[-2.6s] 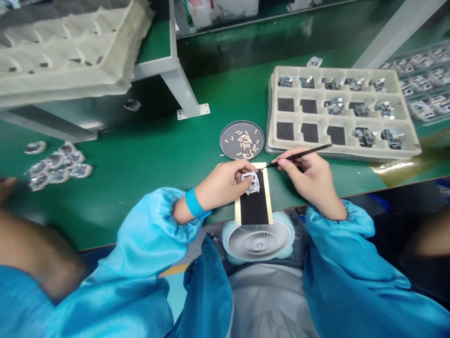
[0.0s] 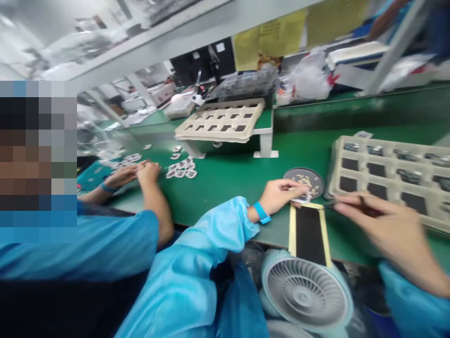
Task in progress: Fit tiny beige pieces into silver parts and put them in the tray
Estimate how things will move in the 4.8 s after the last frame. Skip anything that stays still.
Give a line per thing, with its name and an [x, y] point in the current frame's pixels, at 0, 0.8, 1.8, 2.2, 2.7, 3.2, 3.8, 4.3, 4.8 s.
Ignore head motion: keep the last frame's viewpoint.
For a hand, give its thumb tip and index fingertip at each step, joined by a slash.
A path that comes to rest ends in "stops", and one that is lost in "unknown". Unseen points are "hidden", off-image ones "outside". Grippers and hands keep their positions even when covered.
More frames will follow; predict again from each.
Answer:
black tweezers: [355, 201] [333, 197] [339, 205] [340, 203] [343, 202] [341, 203] [341, 206] [343, 210] [344, 208]
silver-white plastic housing: [301, 196] [310, 194] [311, 193] [314, 192] [315, 193] [315, 194] stops
left hand: [308, 190]/[306, 189] [313, 207]/[313, 184] [311, 193]/[308, 185] [310, 195]/[309, 186] [311, 194]/[309, 185] [313, 196]/[311, 187] [313, 199]/[314, 188] [313, 194]/[312, 186] [315, 199]/[314, 189]
right hand: [334, 203]/[335, 198] [317, 197]/[315, 205] [323, 201]/[330, 210] [324, 199]/[331, 209] [326, 200]/[331, 207] [326, 201]/[334, 209] [324, 202]/[333, 211] [325, 205]/[325, 206] [328, 204]/[332, 209]

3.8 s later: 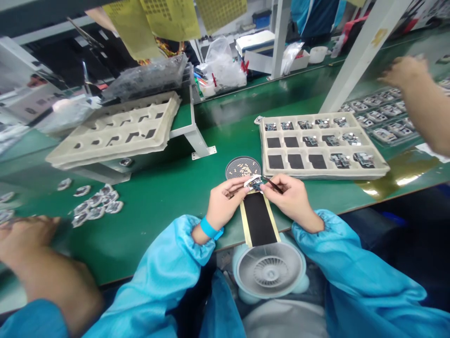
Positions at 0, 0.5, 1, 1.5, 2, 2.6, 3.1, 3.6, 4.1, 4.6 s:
small circuit board: [256, 184] [254, 186] [257, 186] [255, 188] [263, 192] [249, 186] [249, 186] [248, 185] [249, 188] [251, 191]
left hand: [251, 189]/[250, 178] [249, 185]/[249, 176] [252, 189]/[251, 179] [250, 187]/[250, 178] [246, 184]/[243, 177] [250, 191]/[246, 175] [251, 192]/[247, 176] [251, 192]/[247, 177] [253, 196]/[249, 180] [256, 199]/[251, 184]
right hand: [261, 188]/[270, 193] [263, 190]/[264, 191] [265, 188]/[270, 191] [263, 191]/[264, 192] [268, 190]/[273, 192] [254, 188]/[259, 194] [253, 187]/[262, 194] [254, 185]/[260, 192] [253, 189]/[258, 179] [256, 191]/[256, 183]

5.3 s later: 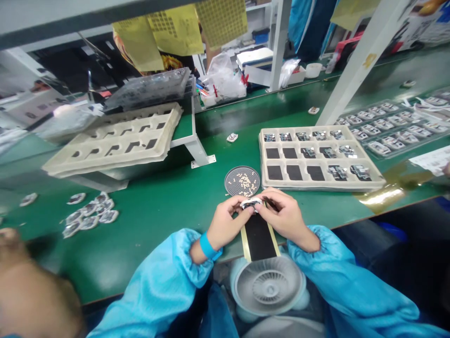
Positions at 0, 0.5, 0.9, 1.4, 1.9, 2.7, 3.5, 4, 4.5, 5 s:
black tweezers: [271, 203] [269, 202] [268, 197] [266, 195] [272, 201] [262, 204] [310, 187] [297, 186] [303, 184] [288, 200]
silver-white plastic housing: [232, 137] [232, 137] [232, 137] [232, 137] [232, 137] [232, 137] [232, 137] [241, 139] [248, 140] [212, 215]
right hand: [256, 205]/[255, 203] [256, 206]/[256, 207] [255, 206]/[254, 204] [253, 201]/[251, 195] [265, 203]/[265, 202] [256, 209]/[251, 208] [300, 189]/[292, 196] [291, 190]/[297, 205] [296, 188]/[295, 200] [275, 202]/[275, 199]

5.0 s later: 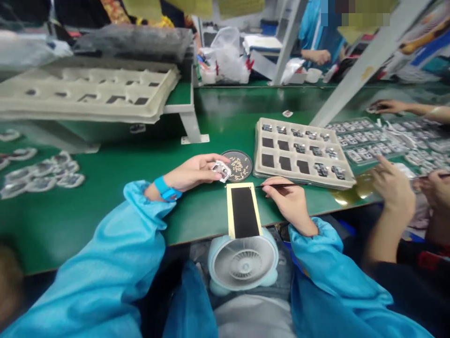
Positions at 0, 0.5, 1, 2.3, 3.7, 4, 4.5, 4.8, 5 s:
black tweezers: [278, 185] [278, 178] [279, 179] [272, 193] [316, 139] [329, 144] [265, 178] stops
silver-white plastic housing: [221, 170] [232, 195] [235, 195] [237, 196] [267, 187] [262, 183] [260, 174] stops
small circuit board: [300, 148] [300, 148] [300, 148] [300, 148] hidden [304, 150] [242, 182] stops
left hand: [225, 180]/[231, 165] [239, 198]/[245, 193] [236, 199]/[245, 194] [240, 196]/[247, 193] [242, 184]/[239, 180] [236, 177]/[239, 176] [240, 190]/[241, 171] stops
right hand: [266, 186]/[265, 184] [261, 181]/[263, 179] [261, 182]/[263, 181] [254, 201]/[254, 199] [300, 146]/[303, 143] [307, 149]/[308, 142] [248, 185]/[248, 189] stops

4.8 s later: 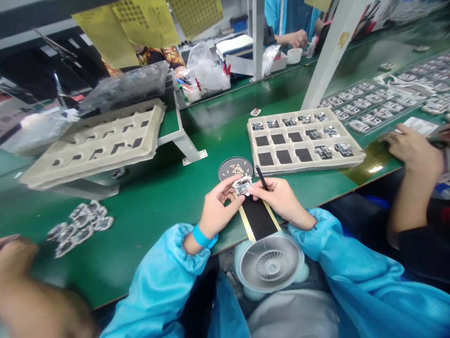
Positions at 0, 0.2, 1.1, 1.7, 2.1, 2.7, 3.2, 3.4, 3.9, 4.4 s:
black tweezers: [262, 178] [262, 178] [259, 180] [256, 183] [257, 181] [259, 179] [259, 188] [258, 189] [236, 162] [274, 195]
silver-white plastic housing: [243, 186] [243, 186] [244, 189] [242, 192] [243, 191] [245, 189] [244, 193] [243, 192] [214, 178] [153, 168]
small circuit board: [243, 188] [243, 187] [244, 190] [238, 196] [240, 194] [244, 191] [231, 186] [226, 184] [215, 179] hidden
left hand: [246, 196]/[241, 176] [245, 195]/[242, 177] [240, 190]/[243, 178] [241, 200]/[238, 191] unknown
right hand: [248, 190]/[252, 195] [248, 189]/[254, 196] [247, 191]/[249, 183] [253, 195]/[253, 190] unknown

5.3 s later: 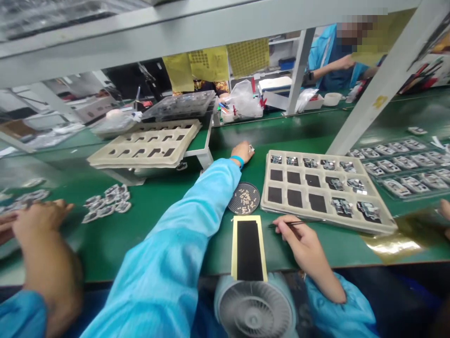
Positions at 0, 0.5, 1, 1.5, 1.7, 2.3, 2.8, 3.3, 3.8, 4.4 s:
black tweezers: [290, 223] [279, 211] [282, 214] [280, 233] [277, 235] [279, 234] [280, 232] [302, 159] [298, 153] [286, 225]
silver-white plastic housing: [251, 148] [243, 219] [250, 223] [249, 225] [249, 226] [249, 225] [249, 226] [242, 212] [248, 216] [259, 224]
small circuit board: [292, 161] [292, 161] [292, 161] [292, 161] [292, 161] [292, 161] [292, 161] [292, 161] [292, 161] [269, 233]
left hand: [253, 153]/[251, 146] [247, 221]/[245, 213] [250, 226]/[248, 221] [249, 225]/[247, 219] [249, 225]/[247, 219] [248, 220]/[248, 217] [245, 217]/[250, 216] [246, 224]/[246, 208] [240, 209]/[243, 211] [253, 238]/[259, 218]
right hand: [279, 223]/[274, 225] [264, 215]/[266, 212] [265, 218]/[268, 214] [261, 231]/[262, 228] [259, 235]/[260, 231] [259, 236]/[261, 231] [260, 236]/[264, 234] [294, 164]/[296, 166] [294, 159]/[295, 154] [273, 232]/[272, 225]

